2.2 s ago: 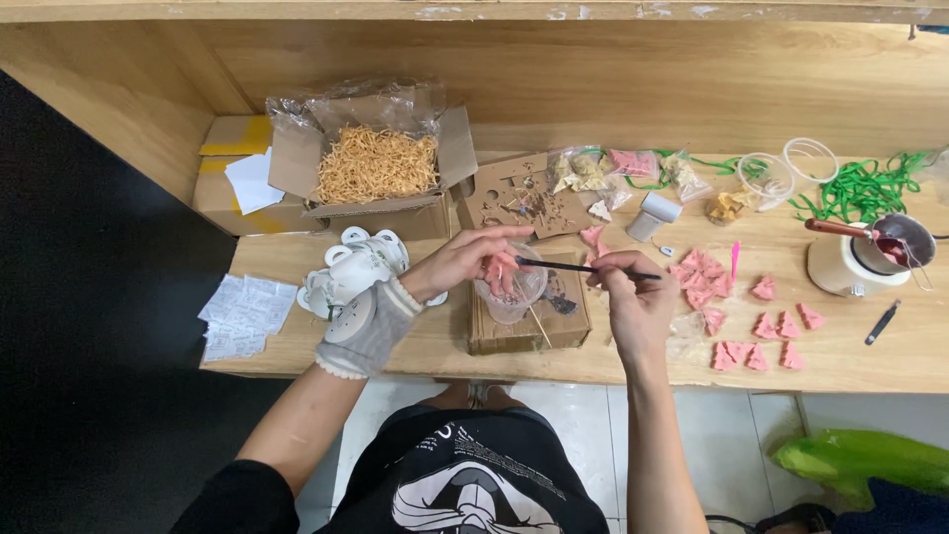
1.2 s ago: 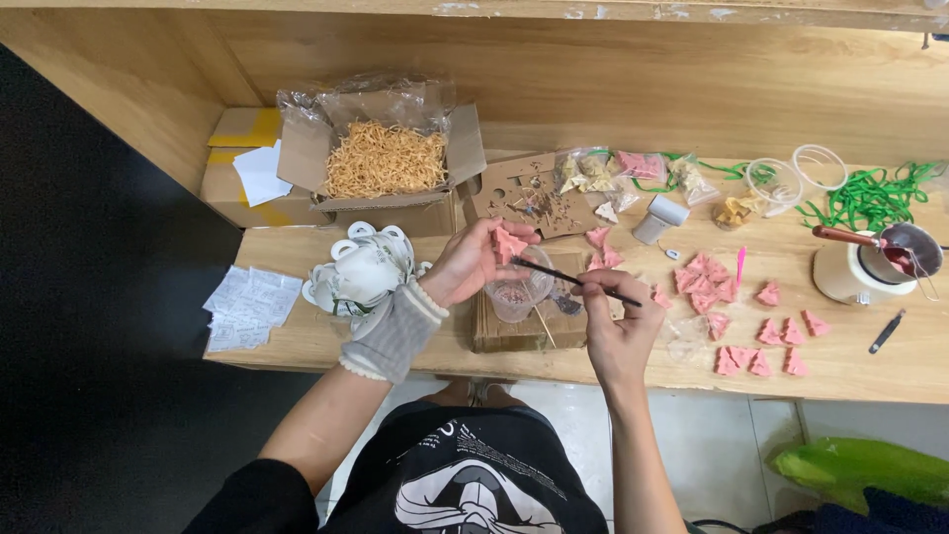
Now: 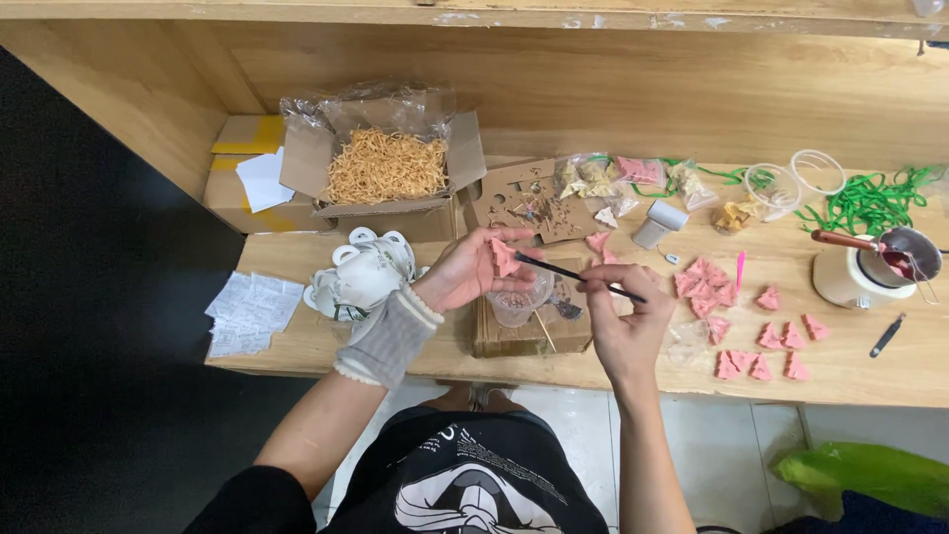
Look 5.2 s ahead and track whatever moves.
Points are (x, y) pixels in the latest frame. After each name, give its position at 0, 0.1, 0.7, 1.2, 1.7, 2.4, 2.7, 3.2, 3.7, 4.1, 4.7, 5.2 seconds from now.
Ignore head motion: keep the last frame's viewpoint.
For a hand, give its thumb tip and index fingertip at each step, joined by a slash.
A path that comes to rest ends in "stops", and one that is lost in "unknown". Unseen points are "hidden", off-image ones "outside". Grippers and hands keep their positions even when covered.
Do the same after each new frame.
thin black brush: (578, 277) (567, 281) (569, 282) (581, 288) (601, 278) (563, 306) (574, 304) (580, 302) (583, 303) (574, 304) (601, 301) (579, 296)
pink tree-shaped wax piece: (503, 258) (502, 256) (510, 253) (509, 265) (517, 265) (522, 263) (512, 262) (513, 262) (519, 271) (515, 270) (516, 260) (512, 260)
left hand: (494, 228)/(532, 234) (494, 226)/(532, 233) (501, 229)/(506, 255) (529, 280)/(541, 255) (527, 275)/(539, 252) (528, 274)/(538, 228) (524, 278)/(533, 222) (526, 281)/(534, 220) (514, 287)/(528, 207) (517, 287)/(523, 198) (495, 233)/(534, 225) (495, 238)/(526, 222)
right hand: (596, 284)/(588, 279) (582, 287)/(577, 284) (585, 290)/(577, 284) (601, 293)/(594, 289) (626, 290)/(620, 282) (572, 324)/(569, 320) (591, 321)/(585, 315) (597, 319)/(591, 310) (595, 321)/(590, 312) (586, 322)/(577, 314) (617, 315)/(614, 305) (582, 314)/(579, 303)

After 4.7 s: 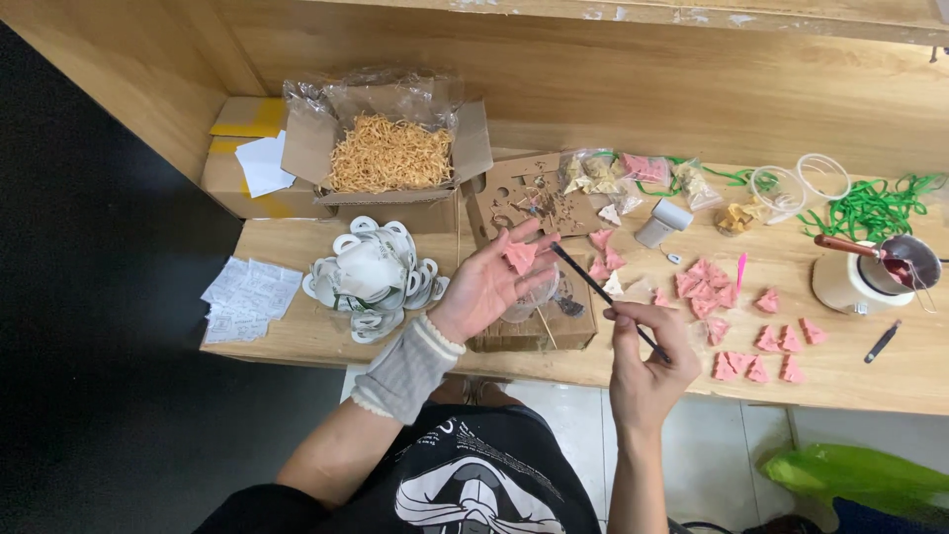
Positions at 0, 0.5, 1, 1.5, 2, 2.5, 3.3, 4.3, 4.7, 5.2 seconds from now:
thin black brush: (608, 301) (586, 296) (608, 301) (629, 300) (569, 298) (570, 290) (572, 272) (624, 246) (587, 258) (567, 264)
pink tree-shaped wax piece: (520, 257) (517, 257) (506, 251) (482, 248) (458, 274) (518, 272) (529, 236) (501, 267) stops
left hand: (501, 229)/(539, 222) (501, 233)/(531, 219) (479, 222)/(521, 214) (452, 222)/(494, 210) (417, 244)/(472, 233) (485, 230)/(543, 236) (506, 224)/(524, 215) (512, 283)/(500, 257) stops
right hand: (622, 316)/(619, 306) (587, 314)/(585, 303) (624, 315)/(622, 306) (652, 319)/(657, 310) (580, 322)/(574, 305) (508, 299)/(544, 247) (609, 259)/(628, 222) (627, 274)/(615, 253) (634, 239)/(611, 249) (608, 247)/(588, 256)

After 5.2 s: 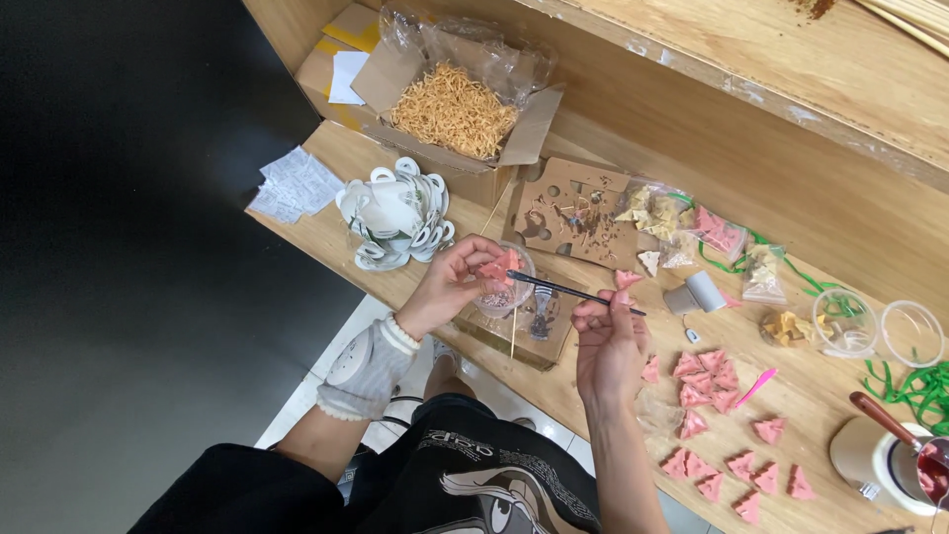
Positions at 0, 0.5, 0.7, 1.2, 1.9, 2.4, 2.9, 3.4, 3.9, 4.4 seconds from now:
thin black brush: (575, 292) (590, 285) (580, 294) (578, 303) (596, 304) (587, 304) (587, 302) (591, 298) (590, 304) (578, 310)
right hand: (627, 295)/(602, 294) (639, 305)/(623, 295) (612, 314)/(599, 304) (608, 321)/(596, 314) (623, 316)/(612, 312) (609, 324)/(600, 317) (623, 318)/(611, 312) (610, 314)/(602, 307) (620, 318)/(608, 311) (580, 337)/(579, 315)

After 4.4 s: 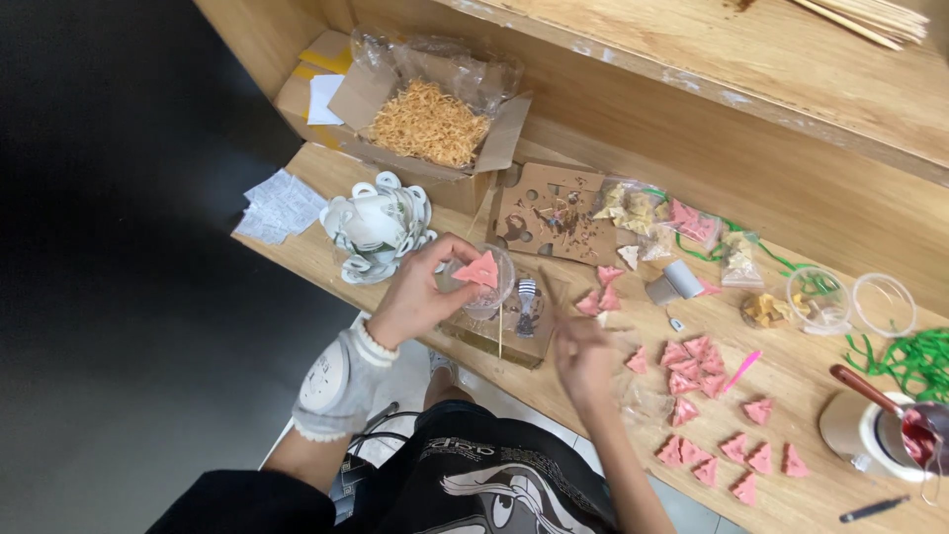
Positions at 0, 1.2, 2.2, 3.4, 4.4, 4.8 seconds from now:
thin black brush: (556, 306) (545, 323) stops
pink tree-shaped wax piece: (479, 270) (764, 454) (781, 522) stops
pink tree-shaped wax piece: (609, 300) (609, 300) (609, 300) (609, 300) (616, 318) (614, 308)
left hand: (482, 289)/(477, 262) (805, 447)/(807, 432) (532, 254)/(569, 268) (410, 202)/(452, 200) (393, 165)/(428, 170) (425, 168)/(454, 176)
right hand: (560, 332)/(557, 310) (796, 480)/(848, 470) (761, 436)/(785, 432) (467, 244)/(525, 225) (616, 304)/(632, 324) (618, 298)/(636, 314)

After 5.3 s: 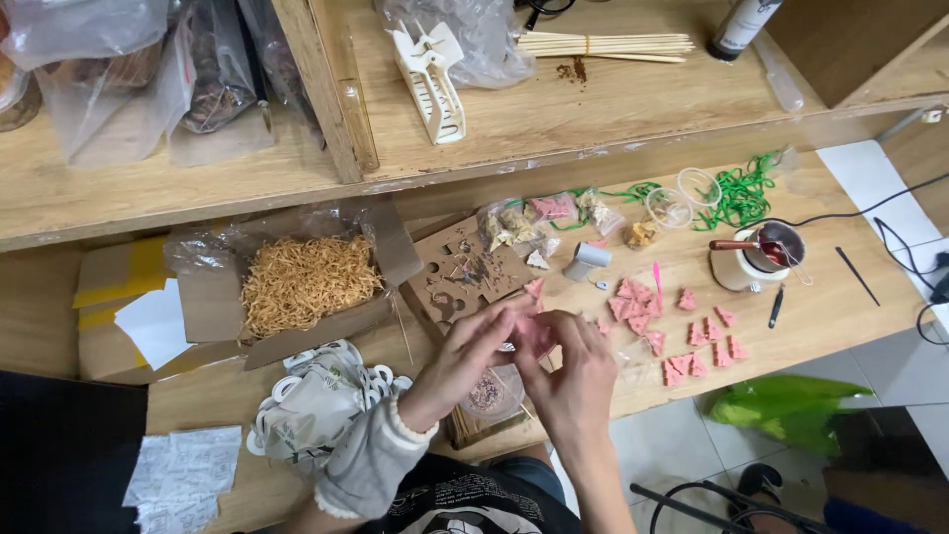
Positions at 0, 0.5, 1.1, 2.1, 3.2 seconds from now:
pink tree-shaped wax piece: (534, 332) (501, 379) (497, 381) (501, 376) (634, 346)
left hand: (506, 315)/(534, 296) (491, 359)/(499, 335) (487, 361)/(501, 351) (491, 362)/(499, 348) (483, 330)/(492, 329)
right hand: (521, 337)/(534, 321) (519, 368)/(510, 364) (519, 366)/(516, 363) (511, 357)/(497, 371) (618, 363)/(640, 335)

